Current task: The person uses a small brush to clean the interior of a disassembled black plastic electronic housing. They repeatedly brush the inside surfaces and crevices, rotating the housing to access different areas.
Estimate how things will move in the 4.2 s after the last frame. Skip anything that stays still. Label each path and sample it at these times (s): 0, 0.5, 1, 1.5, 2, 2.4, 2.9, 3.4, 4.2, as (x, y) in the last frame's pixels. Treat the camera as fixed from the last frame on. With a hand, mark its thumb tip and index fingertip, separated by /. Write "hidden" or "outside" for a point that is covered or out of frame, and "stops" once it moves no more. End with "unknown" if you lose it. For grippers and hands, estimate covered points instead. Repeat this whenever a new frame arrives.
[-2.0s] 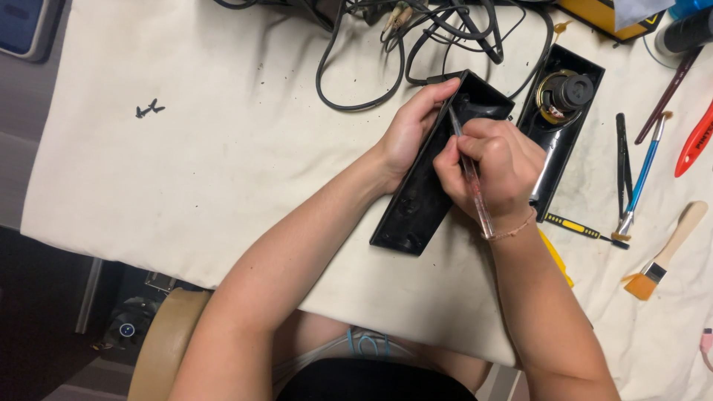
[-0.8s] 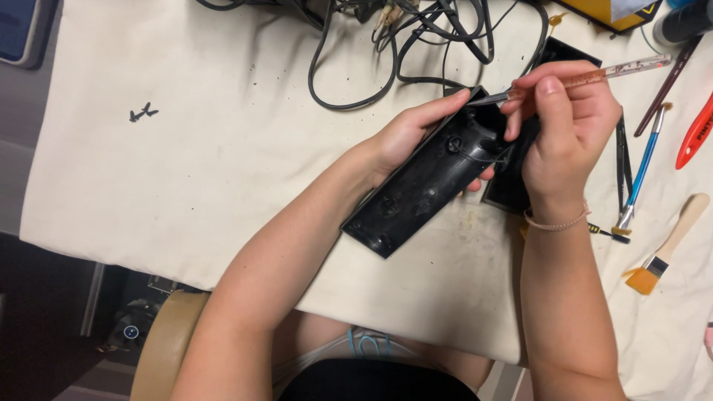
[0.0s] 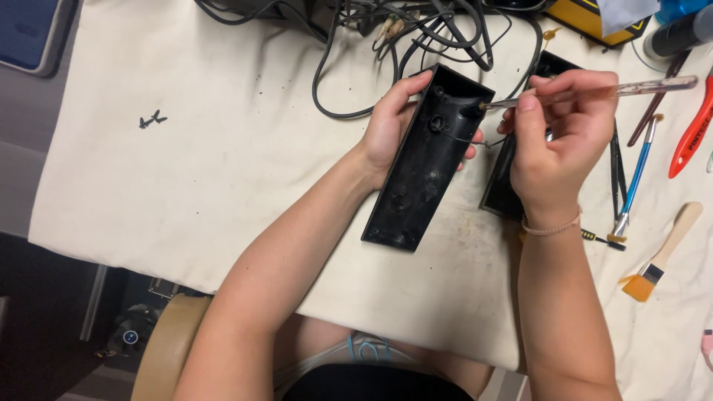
small clear-handled brush: (588, 94) (567, 103) (566, 114) (565, 123) (567, 115) (569, 114) (567, 125) (567, 125) (574, 117)
left hand: (430, 73)/(483, 111) (433, 74)/(485, 112) (434, 74)/(482, 115) (435, 76)/(483, 121) (433, 78)/(484, 118) (433, 80)/(483, 120) (434, 80)/(484, 124) stops
right hand: (529, 92)/(552, 91) (510, 97)/(524, 103) (504, 98)/(515, 112) (506, 117)/(511, 110) (498, 105)/(510, 114) (495, 102)/(517, 127) (494, 116)/(503, 110) (492, 117)/(500, 116) (489, 111)/(499, 116)

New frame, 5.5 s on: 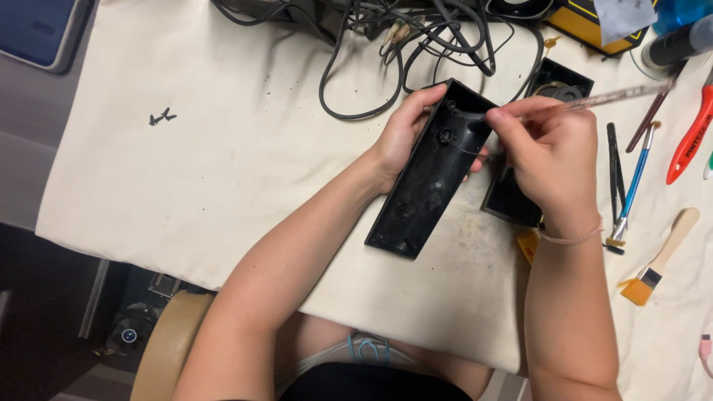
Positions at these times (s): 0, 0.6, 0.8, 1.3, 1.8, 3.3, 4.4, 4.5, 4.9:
black plastic speaker housing shell: (431, 167) (436, 164) (436, 167) (439, 169) (437, 171) (450, 146) (471, 139) stops
small clear-handled brush: (575, 105) (556, 113) (600, 106) (584, 96) (543, 107) (472, 189) (500, 199) (489, 201) (484, 199)
left hand: (446, 86)/(486, 132) (446, 82)/(488, 125) (457, 88)/(478, 132) (462, 91)/(478, 132) (465, 93)/(478, 135) (443, 84)/(452, 120) (451, 119)/(471, 151) (449, 119)/(471, 154) (464, 118)/(472, 167)
right hand: (494, 111)/(494, 124) (488, 112)/(492, 119) (536, 93)/(537, 102) (534, 94)/(520, 106) (498, 103)/(489, 112) (448, 179)/(453, 162) (456, 185)/(454, 179) (447, 184)/(447, 179) (451, 180)/(444, 182)

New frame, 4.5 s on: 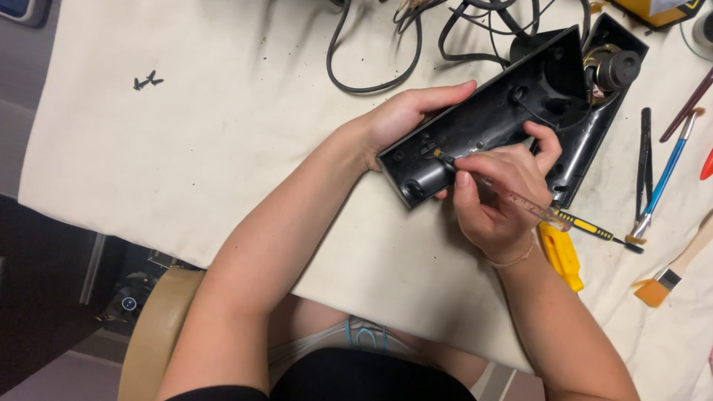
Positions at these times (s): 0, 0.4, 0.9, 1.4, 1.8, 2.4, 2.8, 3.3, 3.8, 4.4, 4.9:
small clear-handled brush: (502, 189) (497, 187) (507, 181) (486, 191) (525, 178) (476, 198) (525, 180) (509, 186) (471, 208) (463, 183) (461, 213)
left hand: (464, 94)/(486, 135) (482, 94)/(486, 151) (479, 91)/(480, 144) (480, 91)/(482, 150) (481, 91)/(482, 155) (478, 95)/(491, 141) (482, 94)/(485, 160) (484, 93)/(481, 153) (483, 96)/(481, 136) (485, 95)/(466, 133) (486, 100)/(480, 134)
right hand: (457, 169)/(458, 162) (462, 163)/(454, 166) (467, 164)/(456, 163) (446, 167)/(442, 169) (482, 163)/(474, 163) (447, 168)/(438, 171) (483, 162)/(476, 168) (472, 159)/(466, 157) (432, 179)/(419, 171) (413, 163)/(418, 170) (417, 182)/(411, 183)

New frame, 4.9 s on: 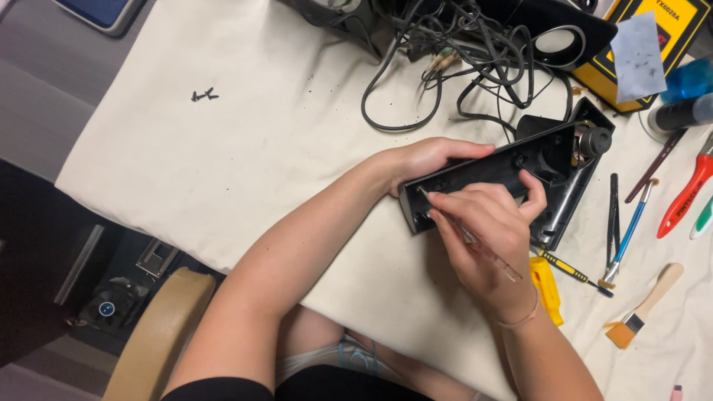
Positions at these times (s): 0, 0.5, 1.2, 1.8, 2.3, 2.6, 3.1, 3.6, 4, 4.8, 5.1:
black plastic speaker housing shell: (495, 173) (497, 174) (492, 175) (495, 171) (496, 172) (486, 165) (493, 157) (503, 155) (508, 152) (511, 155) (510, 158)
small clear-handled brush: (470, 235) (473, 231) (515, 206) (494, 206) (489, 221) (508, 223) (463, 214) (467, 205) (500, 228) stops
left hand: (491, 148)/(484, 175) (486, 150)/(491, 173) (486, 158)/(485, 188) (488, 153)/(485, 185) (489, 151)/(488, 177) (474, 141)/(480, 173) (451, 97)/(459, 143) (461, 75)/(501, 108) (452, 75)/(495, 111) (453, 80)/(497, 120) (453, 83)/(496, 120)
right hand: (434, 206)/(429, 205) (430, 204)/(438, 199) (464, 189)/(454, 183) (450, 188)/(441, 187) (439, 196)/(434, 194) (475, 191)/(470, 176) (437, 194)/(444, 183) (459, 195)/(455, 166) (481, 209)/(476, 211) (464, 196)/(476, 202) (465, 199)/(477, 204)

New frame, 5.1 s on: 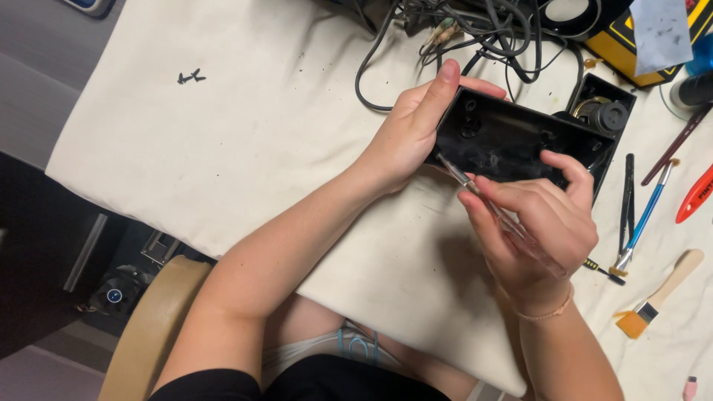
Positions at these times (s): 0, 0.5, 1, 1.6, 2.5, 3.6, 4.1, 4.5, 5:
black plastic speaker housing shell: (517, 143) (520, 147) (522, 152) (518, 153) stops
small clear-handled brush: (501, 216) (513, 217) (570, 188) (549, 149) (571, 141) (553, 162) (482, 170) (488, 170) (504, 182)
left hand: (453, 60)/(503, 101) (459, 67)/(508, 109) (473, 80)/(518, 114) (473, 83)/(523, 117) (471, 79)/(521, 114) (454, 59)/(507, 111) (437, 79)/(481, 105) (446, 80)/(489, 112) (455, 82)/(496, 117)
right hand: (466, 188)/(480, 194) (474, 186)/(489, 202) (527, 166)/(538, 163) (492, 141)/(478, 152) (512, 138)/(494, 153) (510, 144)/(492, 139) (459, 151)/(448, 146) (475, 155)/(460, 158) (486, 166)/(470, 175)

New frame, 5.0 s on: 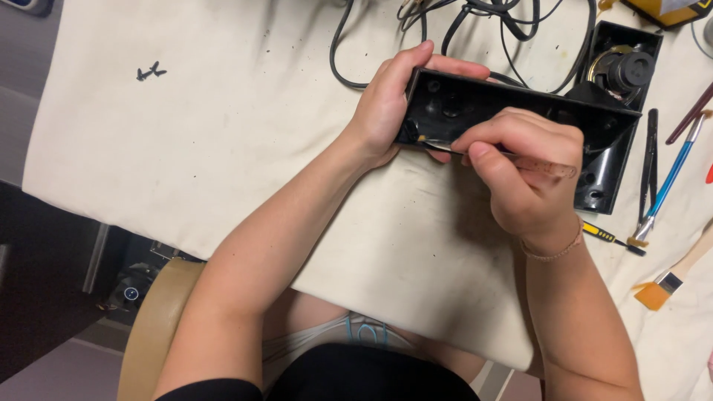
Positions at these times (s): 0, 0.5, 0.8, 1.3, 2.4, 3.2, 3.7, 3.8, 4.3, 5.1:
black plastic speaker housing shell: (513, 120) (512, 121) (513, 124) (531, 141) (545, 129) (536, 123) (511, 104) (512, 104) (503, 100) (503, 107)
small clear-handled brush: (498, 155) (519, 154) (532, 152) (545, 200) (517, 204) (514, 210) (505, 192) (539, 180) (521, 165) (548, 170)
left hand: (436, 41)/(489, 78) (434, 40)/(489, 79) (441, 43)/(495, 83) (450, 67)/(501, 106) (457, 128)/(503, 120) (442, 107)/(492, 102) (405, 68)/(471, 82) (408, 68)/(471, 82) (402, 70)/(461, 77) (400, 72)/(462, 79)
right hand: (476, 138)/(460, 149) (498, 142)/(478, 150) (510, 146)/(488, 153) (534, 177)/(511, 176) (493, 190)/(487, 187) (499, 194)/(488, 183) (501, 190)/(489, 164) (538, 172)/(532, 150) (513, 161)/(514, 134) (551, 171)/(552, 167)

